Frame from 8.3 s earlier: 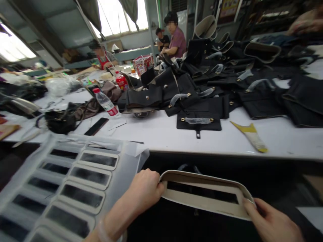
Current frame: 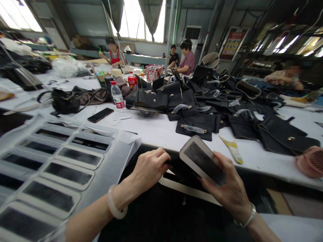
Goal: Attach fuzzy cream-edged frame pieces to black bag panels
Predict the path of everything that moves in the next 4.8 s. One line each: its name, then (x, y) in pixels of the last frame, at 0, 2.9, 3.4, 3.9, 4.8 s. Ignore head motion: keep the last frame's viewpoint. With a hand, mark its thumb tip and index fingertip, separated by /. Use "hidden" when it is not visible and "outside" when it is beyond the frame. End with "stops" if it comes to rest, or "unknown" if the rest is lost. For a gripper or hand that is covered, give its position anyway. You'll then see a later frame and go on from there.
black bag with cream rim: (186, 186) (181, 182) (180, 181) (181, 182) (190, 183)
cream-edged panel with dark center: (203, 163) hidden (180, 179) (178, 177) (187, 177)
left hand: (169, 163)/(168, 162) (155, 167)/(166, 167) stops

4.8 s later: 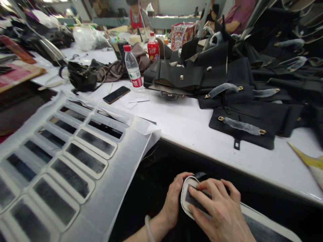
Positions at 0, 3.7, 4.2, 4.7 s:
black bag with cream rim: (235, 222) hidden hidden (213, 208)
cream-edged panel with dark center: (237, 220) (238, 222) (235, 224) (243, 223)
left hand: (179, 176)/(190, 176) outside outside outside

